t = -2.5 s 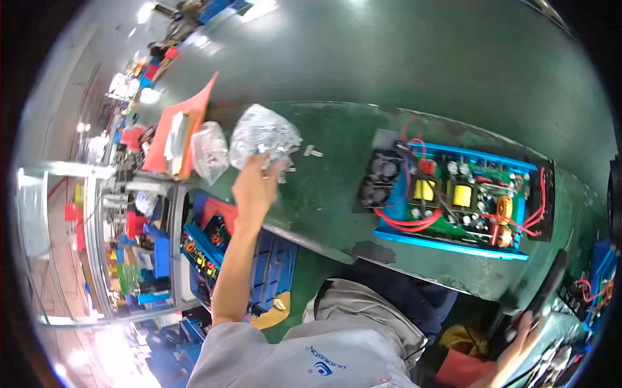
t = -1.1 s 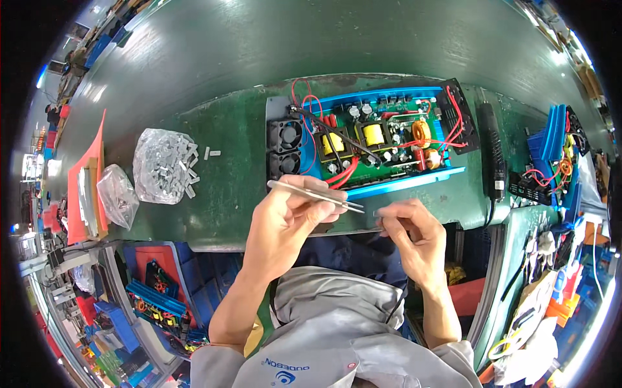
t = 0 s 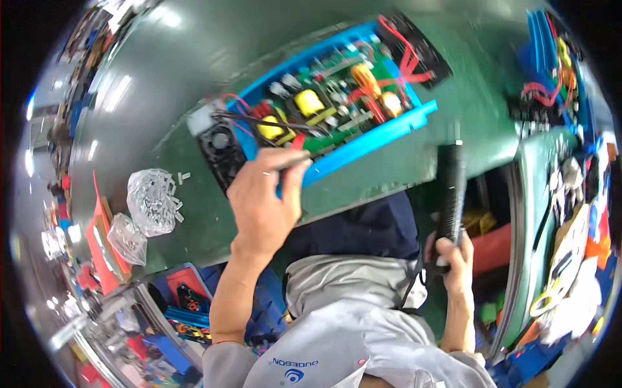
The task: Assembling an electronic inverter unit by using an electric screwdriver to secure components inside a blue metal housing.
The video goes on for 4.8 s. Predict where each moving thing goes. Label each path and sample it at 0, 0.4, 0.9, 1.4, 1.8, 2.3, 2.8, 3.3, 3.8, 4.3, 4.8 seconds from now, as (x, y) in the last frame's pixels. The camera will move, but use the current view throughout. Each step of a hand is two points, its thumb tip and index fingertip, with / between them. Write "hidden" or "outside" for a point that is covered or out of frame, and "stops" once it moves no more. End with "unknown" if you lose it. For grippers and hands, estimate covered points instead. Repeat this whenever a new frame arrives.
black end panel with two fans: (218, 144) (218, 144) (218, 144) (218, 144) (218, 144) (218, 144) (218, 144) (218, 144) (213, 184) (235, 105) (241, 105)
black electric screwdriver: (449, 199) (373, 228) (371, 222) (376, 237) (383, 234) (375, 233) (376, 239) (403, 234) (433, 223) (436, 212) (442, 218)
metal tweezers: (290, 163) (261, 152) (259, 153) (293, 178) (299, 187) (302, 190) hidden hidden hidden (256, 143) (217, 168)
small metal clamp plate: (331, 155) (326, 145) (328, 141) (332, 149) (330, 146) hidden hidden hidden hidden hidden hidden
left hand: (303, 165)/(296, 161) (291, 153)/(282, 146) (288, 150)/(279, 144) (296, 168)/(290, 160) (304, 176)/(294, 166) (306, 177)/(297, 167) (324, 188)/(326, 154) (182, 173)/(177, 169) (237, 195)/(223, 179) (258, 131)/(227, 117) (230, 176)/(200, 161)
right hand: (438, 242)/(434, 223) (378, 260)/(379, 239) (388, 250)/(375, 236) (406, 237)/(364, 260) (413, 238)/(372, 273) (396, 266)/(370, 260) (411, 248)/(372, 258) (430, 256)/(402, 251) (421, 256)/(416, 232) (431, 245)/(425, 218) (438, 244)/(433, 214)

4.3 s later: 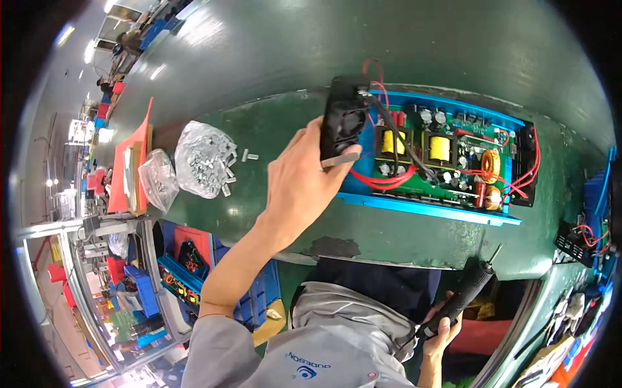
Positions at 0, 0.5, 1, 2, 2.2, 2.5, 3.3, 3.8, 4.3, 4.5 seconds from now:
black end panel with two fans: (344, 118) (353, 123) (348, 131) (411, 100) (389, 123) (376, 137) (357, 166) stops
black electric screwdriver: (462, 296) (464, 303) (475, 299) (531, 270) (531, 270) (531, 270) (554, 217) (455, 306) (390, 303) (393, 300)
metal tweezers: (340, 160) (286, 166) (275, 156) stops
left hand: (355, 156)/(327, 124) (305, 183)/(282, 154) (352, 164)/(324, 158) (356, 229)/(354, 206) (251, 179)/(245, 169) (226, 178)/(221, 173) (222, 170)/(213, 166) (208, 160)/(207, 157) (349, 189)/(351, 179) (354, 183)/(357, 177)
right hand: (442, 320)/(446, 293) (449, 322)/(455, 293) (477, 227)/(498, 193) (443, 124)/(460, 116) (430, 162)/(439, 130) (431, 189)/(445, 156) (542, 232)/(563, 223) (420, 331)/(431, 312) (395, 313)/(390, 293) (392, 310)/(386, 293)

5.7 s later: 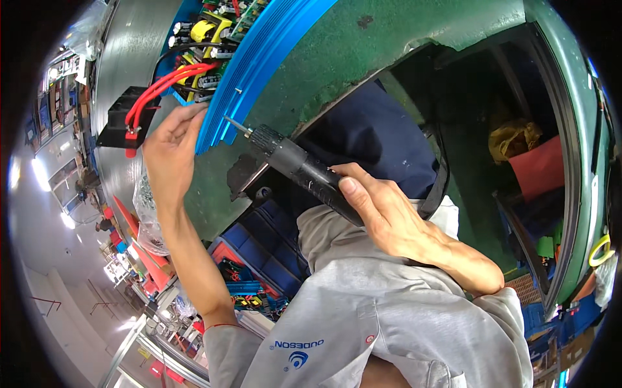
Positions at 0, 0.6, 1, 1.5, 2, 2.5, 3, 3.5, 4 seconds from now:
black electric screwdriver: (306, 173) (301, 172) (305, 182) (328, 178) (369, 180) (334, 168) (323, 159) (324, 159) (315, 157)
small metal clamp plate: hidden hidden hidden hidden hidden hidden (222, 90) (239, 84) hidden
left hand: (197, 116)/(200, 108) (196, 117)/(200, 108) (222, 127)/(224, 123) (216, 151)/(214, 115) (183, 162)/(173, 148) (149, 183)/(150, 178) (208, 106)/(203, 97) (218, 97)/(216, 88) (217, 99)/(208, 92)
right hand: (346, 179)/(330, 173) (341, 168)/(317, 182) (363, 172)/(332, 197) (374, 178)/(352, 196) (418, 187)/(397, 185) (395, 183)/(371, 171) (377, 178)/(363, 162) (377, 186)/(364, 164) (377, 164)/(350, 172)

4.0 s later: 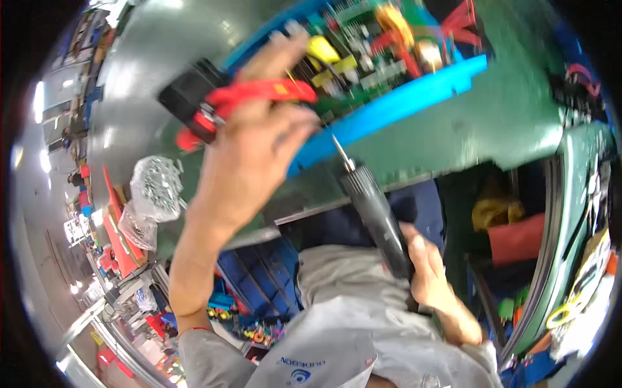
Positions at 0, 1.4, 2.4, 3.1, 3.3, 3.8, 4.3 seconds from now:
blue inverter housing with circuit board: (355, 73) (355, 73) (370, 71) (375, 74) (364, 61) (363, 64) (345, 79)
black end panel with two fans: (194, 99) (194, 99) (371, 172) (512, 7) outside outside outside
black electric screwdriver: (376, 218) (394, 231) (546, 71) hidden hidden hidden hidden
metal tweezers: (195, 146) (195, 146) (195, 146) (195, 146) (195, 146) (195, 146) (212, 177)
left hand: (305, 128)/(300, 118) (323, 163)/(330, 130) (322, 31)/(297, 82) (387, 113)/(430, 142) (390, 101)/(445, 130) (207, 165)/(211, 156) (218, 184)/(214, 178)
right hand: (416, 235)/(381, 229) (425, 230)/(368, 252) (547, 139)/(560, 114) (506, 39)/(521, 9) (482, 4)/outside (466, 103)/(462, 65) (377, 153)/(355, 143)

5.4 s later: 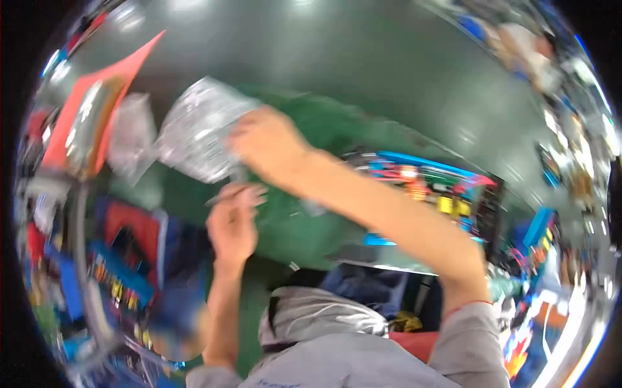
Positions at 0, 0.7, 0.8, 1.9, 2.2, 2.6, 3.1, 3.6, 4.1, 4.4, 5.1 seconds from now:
black electric screwdriver: hidden (507, 242) (507, 242) (469, 280) (426, 290) (437, 284) (424, 292) stops
metal tweezers: (233, 195) (377, 220) (394, 227) (400, 211) (407, 201) (409, 198) (404, 229) (409, 237) (418, 239) (416, 247) (411, 250)
small metal clamp plate: hidden (425, 250) (431, 252) (427, 224) (426, 217) (426, 214) hidden hidden hidden hidden hidden
left hand: (238, 198)/(246, 192) (392, 233)/(392, 215) (411, 241)/(411, 222) (423, 220)/(428, 216) (427, 215)/(428, 206) (428, 213)/(428, 203) (423, 231)/(430, 228) (425, 234)/(436, 227) (431, 240)/(441, 227) (428, 242)/(441, 230) (423, 243)/(438, 233)
right hand: (239, 154)/(238, 150) (430, 253)/(428, 246) (435, 257)/(436, 252) (432, 308)/(440, 295) (392, 318)/(398, 300) (415, 303)/(398, 296) (414, 299)/(377, 309) (422, 301)/(385, 310) (423, 312)/(389, 311) (428, 307)/(387, 315) (433, 303)/(388, 309)

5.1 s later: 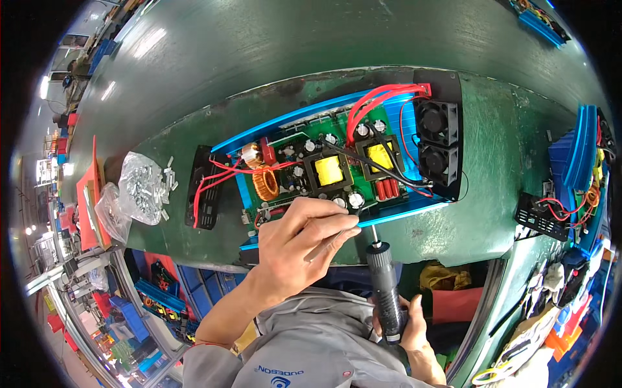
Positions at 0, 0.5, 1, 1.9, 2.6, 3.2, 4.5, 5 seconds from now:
black electric screwdriver: (384, 289) (384, 289) (382, 288) (411, 293) (438, 269) (399, 274) (338, 272) (344, 267)
metal tweezers: (326, 244) (302, 232) (282, 238) (250, 247) (183, 204) hidden hidden hidden
left hand: (345, 232)/(351, 219) (320, 225)/(324, 219) (341, 237)/(358, 212) (246, 223)/(240, 217) (185, 210)/(184, 201) (165, 150)/(166, 146) (310, 190)/(318, 182) (310, 183)/(316, 179)
right hand: (420, 296)/(368, 298) (390, 316)/(374, 303) (376, 313)/(376, 299) (429, 307)/(398, 291) (448, 290)/(427, 266) (403, 296)/(385, 280) (360, 298)/(347, 277) (355, 298)/(357, 274)

